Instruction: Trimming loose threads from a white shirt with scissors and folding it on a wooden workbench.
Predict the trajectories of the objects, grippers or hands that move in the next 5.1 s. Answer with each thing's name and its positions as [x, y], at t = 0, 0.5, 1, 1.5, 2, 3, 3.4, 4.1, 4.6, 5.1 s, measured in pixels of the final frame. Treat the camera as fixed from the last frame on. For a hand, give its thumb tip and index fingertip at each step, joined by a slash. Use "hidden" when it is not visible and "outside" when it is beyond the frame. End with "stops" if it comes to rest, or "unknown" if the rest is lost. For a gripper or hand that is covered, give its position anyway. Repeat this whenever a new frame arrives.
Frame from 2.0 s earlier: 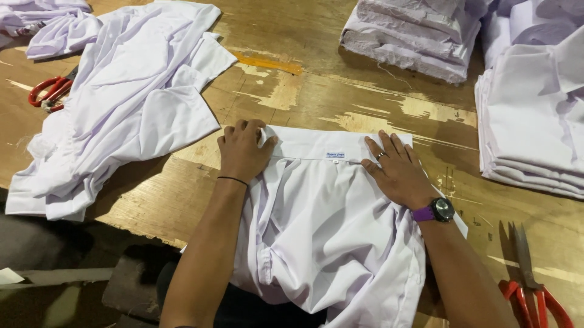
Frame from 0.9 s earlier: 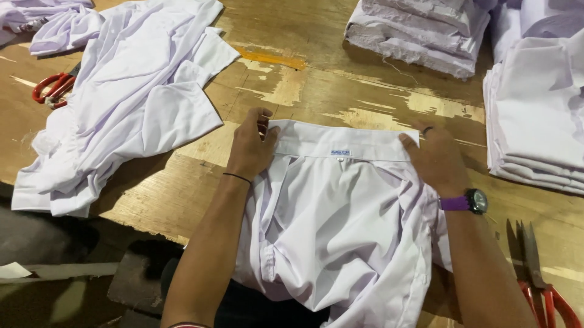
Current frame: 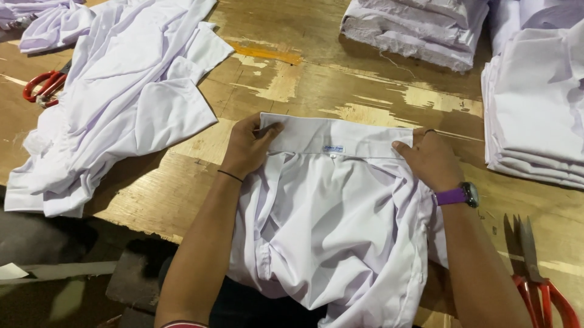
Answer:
left hand: [281, 127]/[276, 128] [274, 125]/[269, 133] [268, 116]/[262, 133] [269, 125]/[263, 127] [269, 123]/[265, 123] [267, 122]/[257, 138] stops
right hand: [396, 143]/[415, 137] [397, 140]/[410, 144] [418, 127]/[423, 139] [404, 134]/[416, 143] [402, 137]/[419, 140] [411, 134]/[433, 158] [410, 134]/[423, 155] stops

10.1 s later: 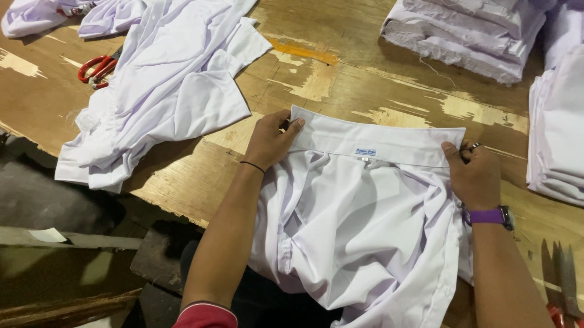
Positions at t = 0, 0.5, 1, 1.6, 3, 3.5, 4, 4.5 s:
white collared shirt: [360, 225] [360, 224] [359, 224] [359, 224] [350, 223] [351, 221] [352, 217] [354, 215]
red-handled scissors: [569, 296] [569, 296] [569, 296] [569, 296] [574, 309] [570, 302] [473, 173] [460, 185]
left hand: [300, 120]/[290, 134] [301, 120]/[292, 133] [300, 120]/[290, 134] [297, 117]/[289, 131] [386, 162]/[392, 155] [394, 155]/[392, 158] [389, 155]/[393, 156] [396, 159]/[396, 158]
right hand: [446, 143]/[457, 167] [446, 144]/[457, 166] [446, 143]/[463, 171] [444, 144]/[467, 172] [558, 319]/outside [557, 317]/[578, 322] [471, 200]/[478, 170] [462, 214]/[467, 184]

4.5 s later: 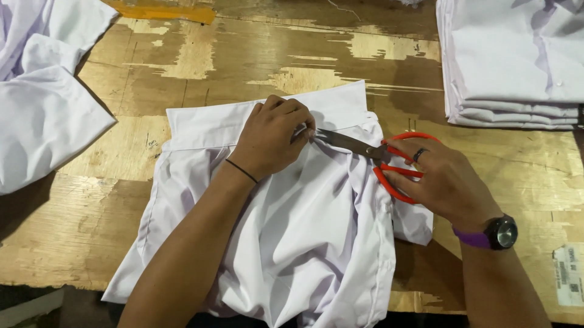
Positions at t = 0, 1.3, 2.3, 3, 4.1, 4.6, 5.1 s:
red-handled scissors: [377, 153] [383, 143] [374, 153] [372, 153] [375, 154] [374, 154] [439, 130]
left hand: [309, 132]/[308, 131] [295, 119]/[298, 122] [295, 132]/[297, 132] [283, 122]/[290, 121] [233, 80]/[236, 77] [297, 149]/[296, 146] [298, 101]/[310, 82]
right hand: [389, 176]/[388, 141] [395, 163]/[401, 135] [386, 174]/[388, 145] [385, 176]/[387, 145] [386, 176]/[387, 145] [386, 176]/[386, 146] [445, 158]/[455, 124]

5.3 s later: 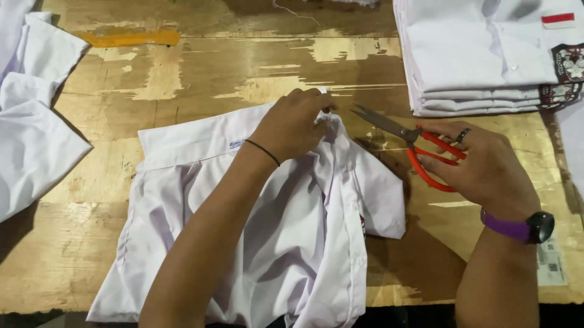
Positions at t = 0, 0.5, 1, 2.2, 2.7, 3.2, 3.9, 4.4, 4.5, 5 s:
red-handled scissors: [410, 137] [396, 143] [393, 143] [387, 144] [381, 145] [384, 145] [387, 145] [380, 143] stops
left hand: [321, 122]/[331, 114] [330, 125]/[332, 120] [325, 118]/[332, 118] [320, 114]/[326, 118] [321, 113]/[327, 116] [322, 112]/[326, 116] [322, 112]/[326, 119] [322, 113]/[326, 121] [322, 113]/[327, 120] [315, 99]/[319, 104]
right hand: [423, 159]/[421, 123] [413, 168]/[410, 135] [407, 166]/[406, 138] [401, 165]/[398, 141] [396, 165]/[392, 140] [398, 165]/[396, 141] [402, 167]/[398, 139] [395, 164]/[394, 136] stops

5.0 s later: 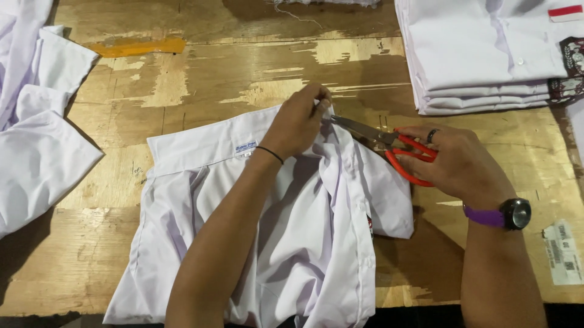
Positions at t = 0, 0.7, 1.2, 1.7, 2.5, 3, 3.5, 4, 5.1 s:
white collared shirt: [257, 217] [256, 219] [256, 216] [257, 214] [257, 214] [257, 215] [265, 218] [281, 212] [260, 218]
red-handled scissors: [386, 139] [408, 137] [405, 143] [411, 140] [407, 145] [403, 148] [400, 150] [407, 139] [407, 146]
left hand: [319, 100]/[323, 105] [336, 131]/[339, 123] [336, 133]/[337, 123] [337, 123]/[332, 126] [341, 126]/[340, 120] [338, 123]/[340, 121] [339, 127]/[342, 121] [338, 121]/[342, 119] [339, 126]/[343, 125]
right hand: [403, 159]/[401, 131] [420, 158]/[420, 129] [417, 162]/[416, 135] [423, 160]/[422, 130] [421, 167]/[419, 139] [416, 166]/[413, 143] [416, 168]/[412, 144] [419, 159]/[416, 133] [421, 166]/[419, 140]

